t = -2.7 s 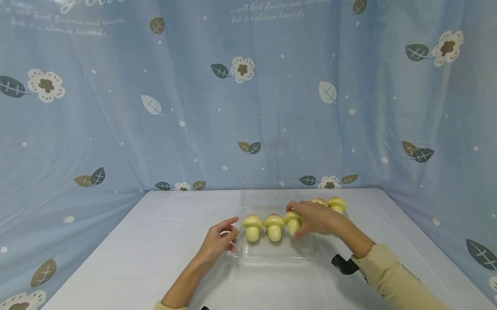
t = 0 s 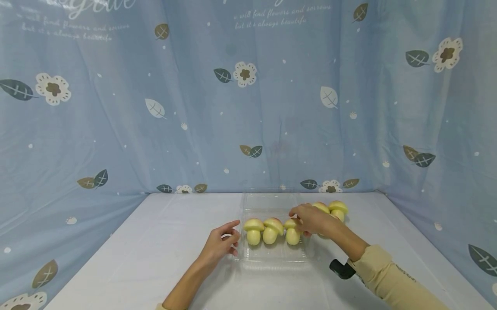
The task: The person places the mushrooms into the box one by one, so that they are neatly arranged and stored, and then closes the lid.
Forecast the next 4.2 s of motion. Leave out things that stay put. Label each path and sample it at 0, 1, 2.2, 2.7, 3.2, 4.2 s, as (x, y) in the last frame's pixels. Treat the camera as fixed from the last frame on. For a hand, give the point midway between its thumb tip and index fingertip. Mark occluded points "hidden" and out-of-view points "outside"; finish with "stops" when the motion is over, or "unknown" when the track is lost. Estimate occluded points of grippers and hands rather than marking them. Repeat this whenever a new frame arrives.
right hand: (291, 226) (303, 217) (321, 221) (330, 222) (330, 227) (325, 233)

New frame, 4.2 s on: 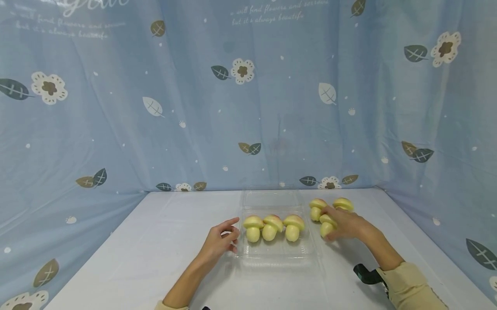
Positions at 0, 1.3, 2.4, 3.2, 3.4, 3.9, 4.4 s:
yellow toy mushroom: (328, 226) (329, 222) (324, 213) (309, 208) (304, 210) (288, 217) (271, 226)
right hand: (324, 230) (324, 225) (318, 217) (303, 212) (298, 215) (282, 221) (265, 230)

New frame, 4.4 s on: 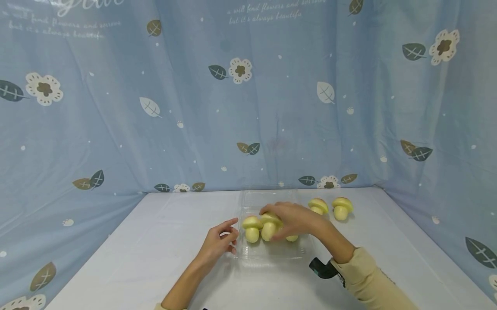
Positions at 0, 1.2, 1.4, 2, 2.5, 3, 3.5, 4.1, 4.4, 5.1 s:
yellow toy mushroom: (269, 226) (248, 243) stops
right hand: (264, 230) (243, 247) (243, 246) (247, 245) (251, 246) (246, 244) (245, 246) (263, 227) (281, 216) (306, 209)

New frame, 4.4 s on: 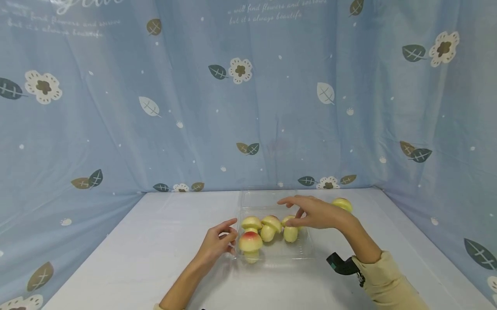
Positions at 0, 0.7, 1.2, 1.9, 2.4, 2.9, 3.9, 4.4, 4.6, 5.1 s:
yellow toy mushroom: (342, 206) (342, 206) (342, 206) (342, 206) (339, 209) (339, 209) (339, 207) (334, 202) (332, 199) (325, 198)
right hand: (281, 216) (306, 209) (318, 204) (332, 202) (336, 208) (336, 210) (335, 208) (330, 202) (328, 200) (322, 199)

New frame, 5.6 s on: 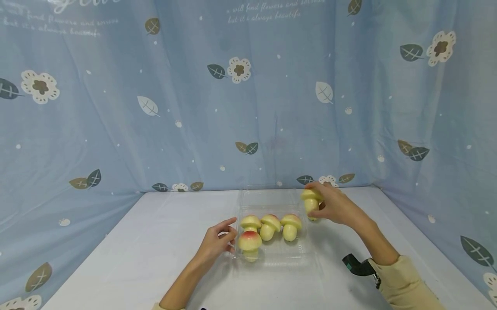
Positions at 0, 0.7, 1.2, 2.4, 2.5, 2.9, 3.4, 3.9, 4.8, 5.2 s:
yellow toy mushroom: (311, 201) (299, 209) (289, 219) (273, 239) (273, 239) (273, 242) (274, 245) (278, 245) stops
right hand: (307, 203) (295, 212) (284, 223) (270, 241) (270, 241) (271, 243) (273, 244) (275, 243) (290, 211) (304, 201)

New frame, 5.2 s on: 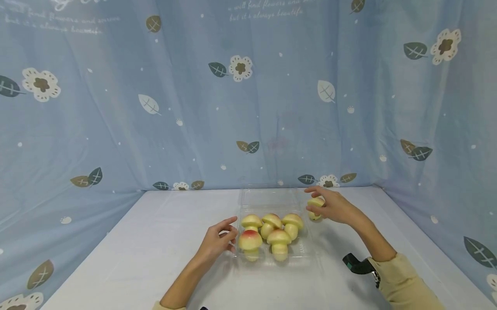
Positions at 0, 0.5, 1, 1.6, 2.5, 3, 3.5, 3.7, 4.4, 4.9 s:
yellow toy mushroom: (316, 208) (316, 208) (317, 208) (317, 207) (317, 207) (318, 203) (313, 199) (311, 202) (303, 221) (298, 231)
right hand: (305, 201) (315, 200) (315, 203) (314, 207) (314, 208) (316, 203) (310, 201) (306, 204) (299, 224) (295, 234)

